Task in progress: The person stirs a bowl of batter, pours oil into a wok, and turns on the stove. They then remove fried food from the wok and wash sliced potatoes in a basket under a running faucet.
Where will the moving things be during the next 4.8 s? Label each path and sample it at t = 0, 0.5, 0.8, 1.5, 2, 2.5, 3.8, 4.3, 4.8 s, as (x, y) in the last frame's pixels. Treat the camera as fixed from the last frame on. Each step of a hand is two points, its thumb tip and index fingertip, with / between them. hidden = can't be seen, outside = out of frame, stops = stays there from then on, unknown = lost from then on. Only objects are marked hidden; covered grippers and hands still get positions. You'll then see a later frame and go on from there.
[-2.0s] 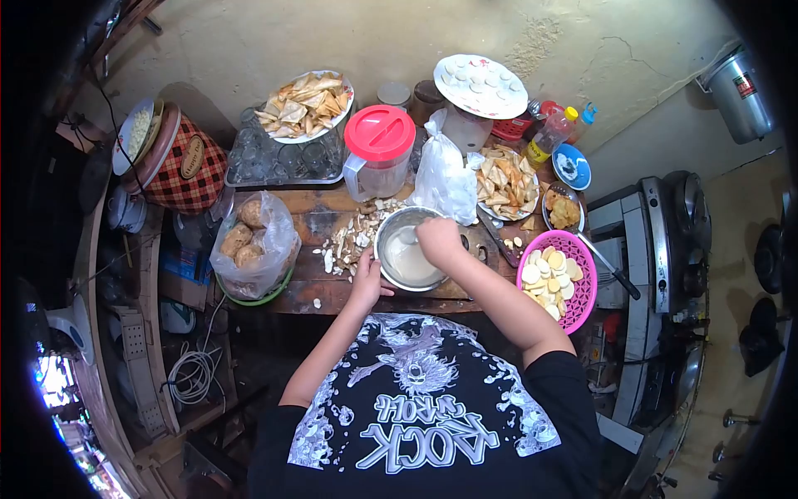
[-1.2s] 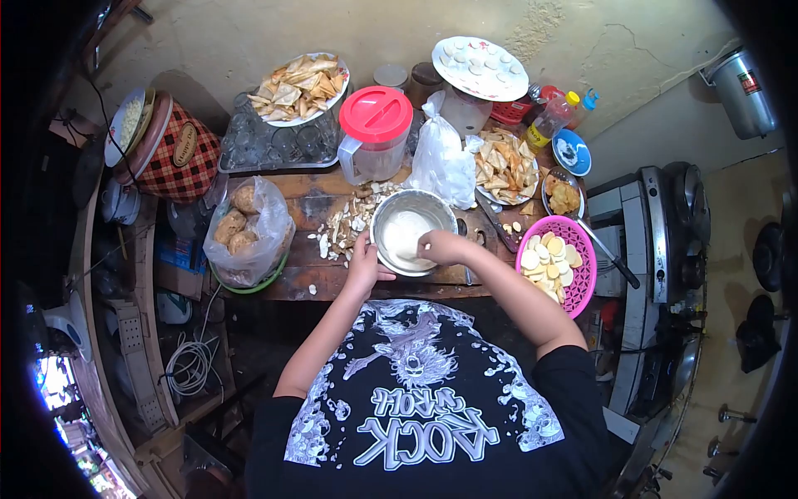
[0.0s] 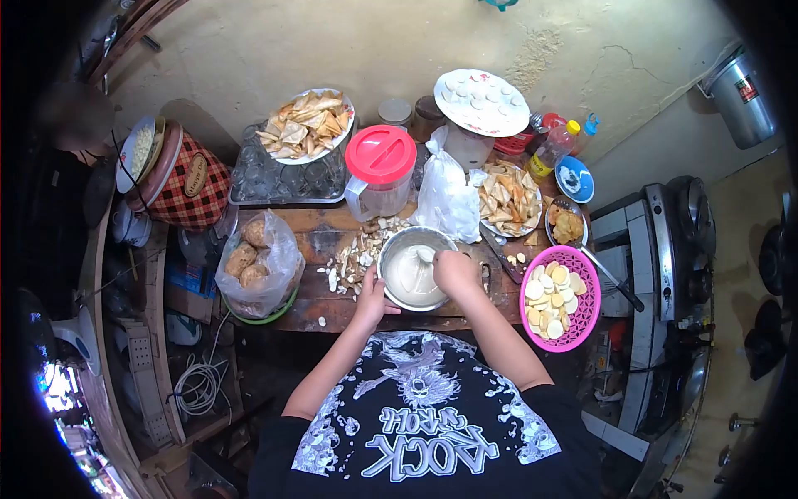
metal spoon: (428, 256) (431, 272) (411, 282) hidden hidden hidden (424, 258) (408, 264) (445, 255)
right hand: (438, 263)/(438, 265) (444, 272)/(444, 271) (418, 296)/(415, 294) (419, 303)/(420, 305) (407, 292)/(409, 294) (396, 284)/(399, 288) (438, 269)/(433, 262) (422, 274)/(418, 267) (454, 264)/(450, 262)

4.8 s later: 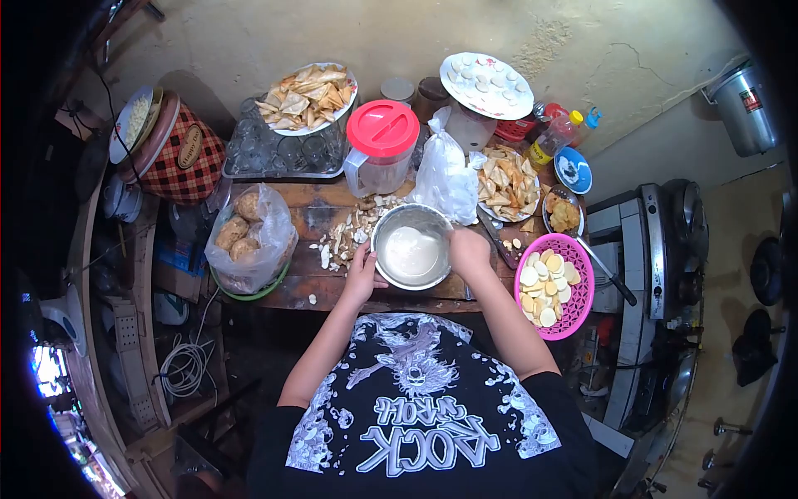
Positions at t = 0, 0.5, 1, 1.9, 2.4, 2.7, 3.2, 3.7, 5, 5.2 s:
metal spoon: (443, 235) (434, 267) (425, 269) (420, 239) (422, 238) (414, 248) (422, 225) (414, 233) (440, 230) (437, 241)
right hand: (451, 244)/(446, 242) (444, 267)/(445, 268) (434, 269)/(433, 269) (433, 249)/(432, 247) (438, 247)/(437, 249) (436, 247)/(427, 245) (436, 231)/(430, 229) (431, 232)/(426, 228) (451, 247)/(451, 244) (450, 252)/(449, 254)

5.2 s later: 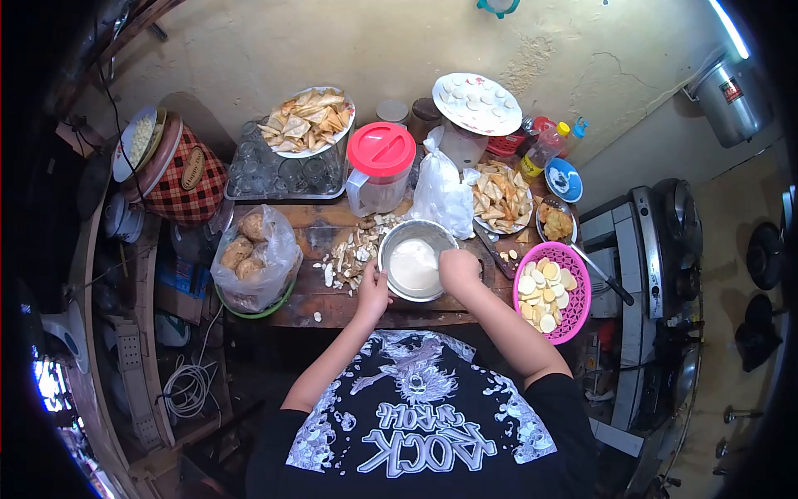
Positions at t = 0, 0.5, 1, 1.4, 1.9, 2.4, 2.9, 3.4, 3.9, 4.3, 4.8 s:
metal spoon: (436, 254) (416, 286) (432, 252) (425, 264) (410, 263) (426, 284) (418, 252) (428, 259) (408, 279) (427, 253) (410, 280)
right hand: (450, 265)/(449, 267) (421, 287)/(420, 287) (443, 264)/(442, 264) (436, 270)/(434, 267) (425, 272)/(422, 270) (441, 285)/(440, 287) (435, 257)/(424, 248) (445, 263)/(442, 260) (422, 278)/(419, 279) (440, 269)/(434, 265) (426, 281)/(418, 283)

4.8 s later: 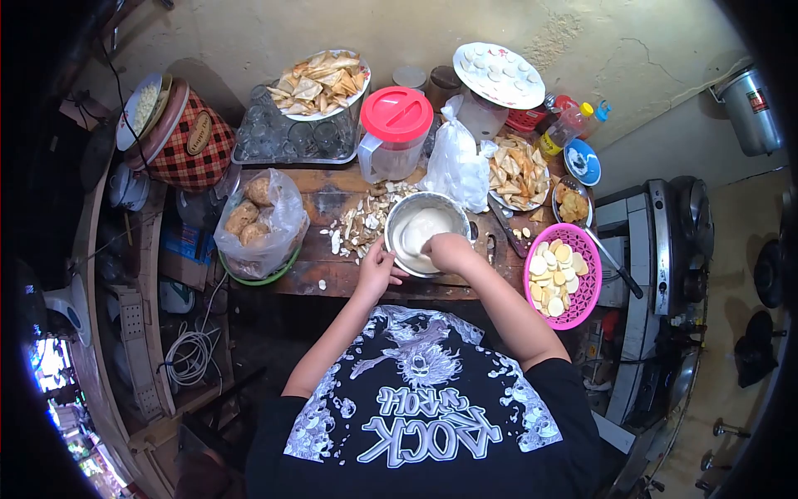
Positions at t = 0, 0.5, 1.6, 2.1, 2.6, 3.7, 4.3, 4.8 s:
metal spoon: (419, 251) (436, 256) (421, 253) (436, 251) (447, 237) (464, 218) stops
left hand: (394, 251)/(384, 235) (394, 251)/(384, 234) (396, 251)/(388, 232) (394, 251)/(384, 231) (403, 256)/(400, 237) (430, 257)/(415, 247) (415, 254)/(400, 241) (426, 245)/(414, 229)
right hand: (436, 253)/(428, 255) (456, 253)/(451, 252) (436, 257)/(431, 255) (448, 262)/(447, 256) (460, 248)/(461, 239) (567, 291)/(574, 279) (585, 278)/(577, 271) (603, 287)/(605, 279)

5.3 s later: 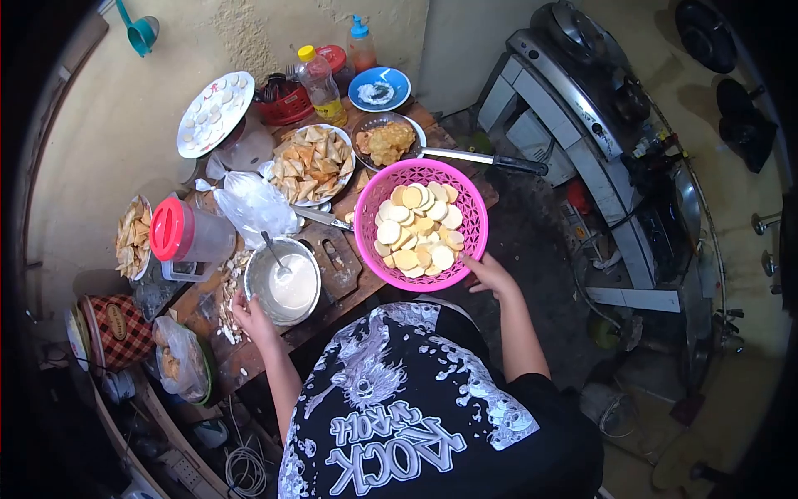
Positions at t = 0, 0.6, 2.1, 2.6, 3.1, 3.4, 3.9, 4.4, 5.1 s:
pink plastic basket: (421, 225) (445, 249) (669, 394) (696, 365) (704, 363) stops
pile of potato slices: (419, 230) (435, 253) (667, 394) (694, 365) (702, 363) (704, 364) (695, 360) (703, 360) (705, 359)
left hand: (252, 295)/(240, 289) (253, 275)/(244, 264) (667, 387)/(664, 382) (692, 366)/(693, 360) (704, 368)/(704, 356) stops
right hand: (461, 255)/(466, 255) (454, 305)/(445, 296) (658, 412)/(658, 406) (688, 405)/(686, 402) (717, 347)/(712, 349) (721, 351)/(718, 349) (703, 351)/(699, 352) (702, 360)/(707, 351) (710, 355)/(714, 353)

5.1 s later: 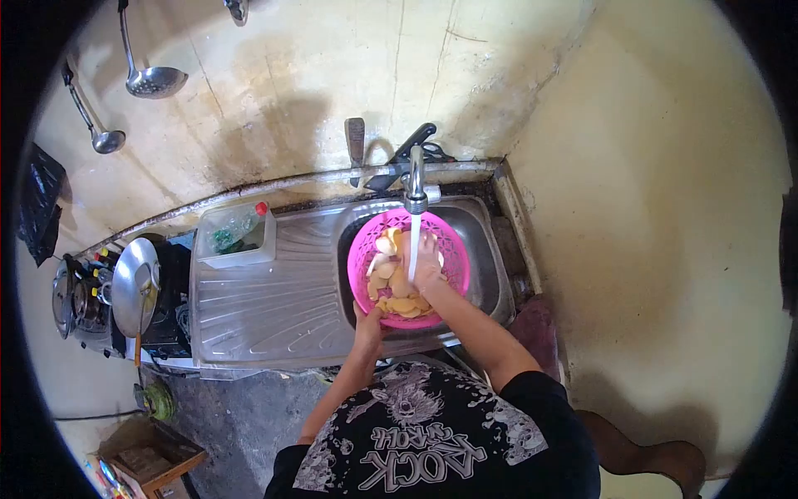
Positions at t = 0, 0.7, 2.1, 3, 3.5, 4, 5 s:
left hand: (383, 308)/(370, 290) (385, 315)/(367, 294) (376, 285)/(349, 263) (439, 271)/(437, 256) (416, 257)/(409, 259) (436, 248)/(432, 252) (426, 261)/(427, 250)
right hand: (402, 254)/(407, 233) (389, 248)/(387, 244) (436, 304)/(429, 295) (427, 305)/(419, 299) (427, 309)/(420, 301) (428, 311)/(419, 303) (431, 317)/(420, 313)

